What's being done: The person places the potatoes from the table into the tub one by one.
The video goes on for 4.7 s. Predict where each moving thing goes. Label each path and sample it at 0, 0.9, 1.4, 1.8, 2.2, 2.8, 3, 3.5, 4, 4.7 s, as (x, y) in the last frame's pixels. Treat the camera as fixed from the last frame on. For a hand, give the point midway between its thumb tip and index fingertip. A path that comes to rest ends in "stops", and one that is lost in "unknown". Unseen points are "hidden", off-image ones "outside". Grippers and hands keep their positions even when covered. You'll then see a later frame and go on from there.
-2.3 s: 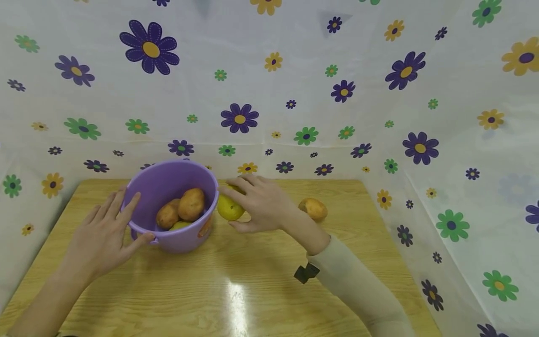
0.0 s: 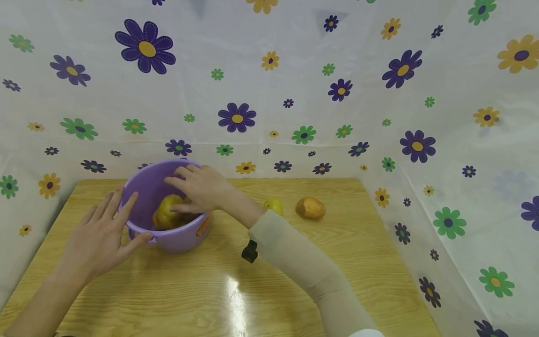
oblong yellow-green potato: (274, 208) (274, 208) (274, 208) (274, 208) (274, 208) (274, 208) (274, 208) (274, 208) (262, 218) (263, 220)
right hand: (174, 195) (177, 206) (195, 214) (217, 212) (241, 212) (260, 214) (261, 214) stops

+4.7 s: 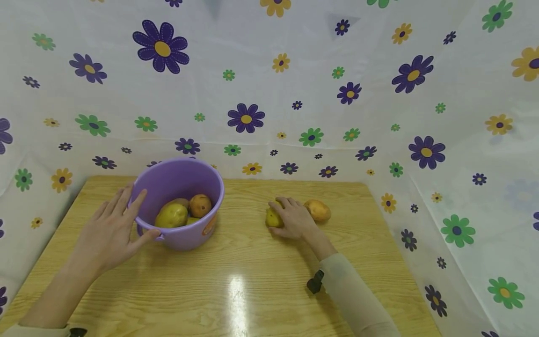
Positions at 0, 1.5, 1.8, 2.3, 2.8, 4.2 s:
oblong yellow-green potato: (274, 217) (267, 216) (262, 213) (254, 201) (239, 192) (190, 187)
right hand: (271, 214) (263, 214) (259, 212) (249, 203) (234, 194) (188, 191)

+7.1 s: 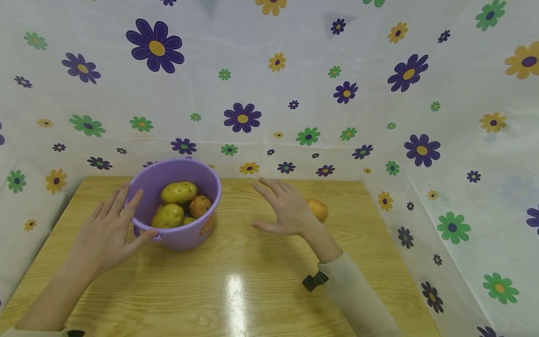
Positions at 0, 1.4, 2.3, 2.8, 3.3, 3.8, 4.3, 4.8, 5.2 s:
orange-brown potato: (317, 210) (308, 210) (308, 210) (307, 209) (298, 210) (285, 207) (268, 201) (252, 199) (241, 192)
right hand: (254, 202) (300, 204) (307, 206) (306, 206) (297, 208) (285, 205) (267, 200) (251, 198) (240, 191)

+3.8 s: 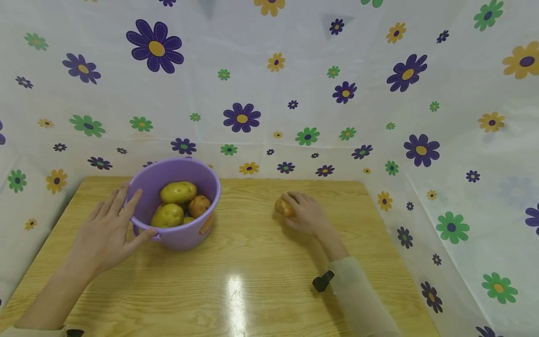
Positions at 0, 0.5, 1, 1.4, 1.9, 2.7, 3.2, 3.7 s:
orange-brown potato: (285, 207) (268, 201) (251, 199) (240, 191) (220, 185) (182, 185) (179, 188) (188, 206)
right hand: (284, 205) (267, 200) (251, 197) (240, 191) (220, 184) (183, 188) stops

